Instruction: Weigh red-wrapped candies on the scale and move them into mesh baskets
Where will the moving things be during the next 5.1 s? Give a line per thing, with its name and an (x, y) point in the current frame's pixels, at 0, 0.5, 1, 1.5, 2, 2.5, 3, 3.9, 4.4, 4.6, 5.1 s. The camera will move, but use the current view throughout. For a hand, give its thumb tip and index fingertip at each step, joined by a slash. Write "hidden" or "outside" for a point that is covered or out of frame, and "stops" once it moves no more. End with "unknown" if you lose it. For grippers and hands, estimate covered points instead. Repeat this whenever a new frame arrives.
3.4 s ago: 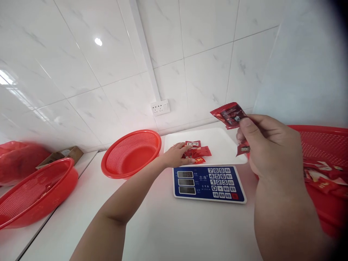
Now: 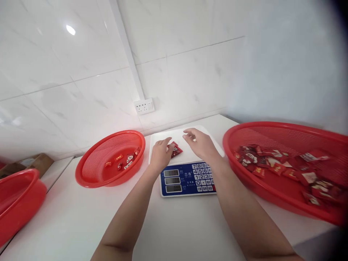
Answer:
small red candy with white label: (174, 147) (166, 143) (166, 143) (166, 143) (166, 143) (166, 143) (166, 143) (166, 143) (166, 143) (166, 143) hidden
handful of red-wrapped candies: hidden hidden hidden (260, 130) (168, 149) (159, 146) (156, 146) (158, 146) (154, 146) (154, 145) (161, 146)
orange-red wrapped candy: hidden hidden hidden (251, 124) (170, 147) (186, 136) (189, 136) (193, 152) stops
left hand: (173, 145)/(173, 140) (163, 144)/(161, 138) (166, 146)/(165, 143) (168, 146)/(169, 144) (163, 142)/(166, 144) (153, 141)/(153, 143) (152, 140)/(151, 142) (159, 144)/(157, 142) (158, 146)/(154, 137) (153, 142)/(152, 135) (153, 141)/(156, 137)
right hand: (184, 136)/(182, 133) (242, 150)/(239, 142) unknown

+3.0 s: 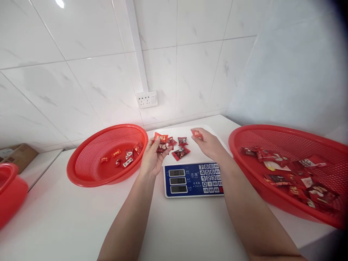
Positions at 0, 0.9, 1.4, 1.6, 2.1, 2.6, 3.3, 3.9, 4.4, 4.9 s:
handful of red-wrapped candies: (162, 144) (165, 144) (160, 143) (160, 142) (170, 144) (181, 139) (174, 146) stops
orange-red wrapped candy: (197, 135) (202, 152) stops
left hand: (160, 136)/(158, 139) (169, 142)/(166, 139) (166, 144)/(163, 133) (161, 139)/(160, 131) (165, 138)/(167, 133) (158, 136)/(154, 129) (149, 135)/(144, 128) (171, 146)/(171, 141) (177, 147)/(176, 142) (179, 148)/(179, 142)
right hand: (193, 136)/(190, 131) (193, 141)/(189, 139) (193, 141)/(190, 141) (197, 138)/(194, 134) (190, 140)/(187, 137) (189, 141)/(188, 143) (205, 129)/(203, 132) (213, 135)/(208, 133) (305, 193)/(292, 174) (298, 180)/(297, 180)

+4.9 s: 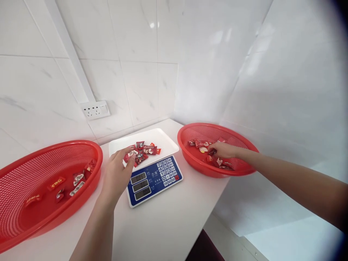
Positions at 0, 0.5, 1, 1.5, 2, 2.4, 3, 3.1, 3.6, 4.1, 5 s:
dark red candy packet: (213, 152) (177, 141) (167, 147) (166, 148) (154, 160) (162, 144) (165, 142) (164, 141) (166, 141) (169, 142) (168, 147)
left hand: (134, 154)/(134, 149) (129, 156)/(132, 151) (137, 163)/(133, 157) (131, 157)/(130, 157) (150, 165)/(151, 156) (131, 155)/(131, 156) (139, 162)/(138, 158) (139, 162)/(138, 160) (127, 155)/(131, 153) (118, 152)/(119, 149) (129, 155)/(130, 152)
right hand: (212, 154)/(212, 155) (169, 148)/(172, 145) (159, 149)/(163, 145) (158, 151)/(159, 146) (147, 167)/(145, 161) (160, 149)/(160, 143) (163, 146)/(164, 140) (163, 146)/(163, 141) (164, 146)/(164, 139) (165, 146)/(169, 141) (173, 144)/(170, 148)

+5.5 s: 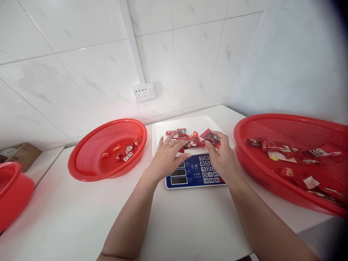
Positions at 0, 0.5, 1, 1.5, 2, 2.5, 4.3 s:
dark red candy packet: (210, 138) (207, 138) (208, 139) (209, 139) (218, 136) stops
red mesh basket: hidden hidden hidden hidden (58, 160) (68, 161) (94, 158)
left hand: (190, 154)/(189, 143) (204, 166)/(197, 146) (200, 161)/(192, 146) (186, 150)/(183, 142) (113, 151)/(104, 143) (109, 151)/(98, 143) unknown
right hand: (206, 140)/(209, 133) (204, 142)/(206, 131) (203, 142)/(206, 131) (205, 141)/(207, 131) (213, 140)/(216, 129) stops

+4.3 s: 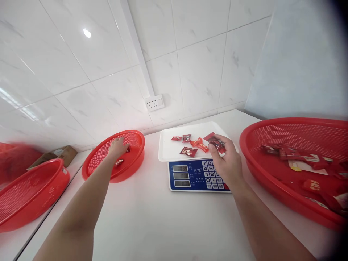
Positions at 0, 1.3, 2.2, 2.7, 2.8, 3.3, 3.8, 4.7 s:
orange-red wrapped candy: (202, 146) (202, 146) (203, 147) (195, 142) (189, 140) (132, 140) (137, 148) (137, 148)
dark red candy packet: (215, 142) (214, 142) (217, 141) (217, 141) (218, 141) (217, 142) (203, 147) (189, 146)
large red mesh basket: (297, 168) (297, 168) (297, 168) (297, 168) (297, 168) (297, 168) (297, 168) (332, 170)
right hand: (210, 144)/(213, 135) (210, 144)/(212, 135) (212, 143)/(215, 135) (212, 143)/(215, 135) (212, 143)/(215, 135) (211, 144)/(214, 135) (199, 150)/(201, 143) outside

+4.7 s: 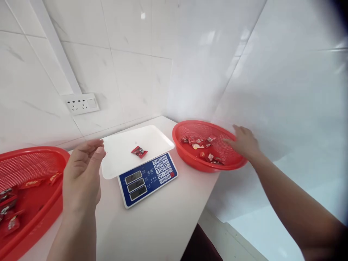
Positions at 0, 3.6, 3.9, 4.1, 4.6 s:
large red mesh basket: (210, 145) (202, 140) stops
flat cream and red packet: (197, 146) hidden hidden (194, 147) (160, 142)
large red snack packet: hidden hidden hidden (186, 141) (154, 129)
left hand: (103, 146)/(100, 141) (131, 153)/(127, 151) (132, 154)/(128, 152) (131, 154)/(127, 152) (137, 154)/(133, 146)

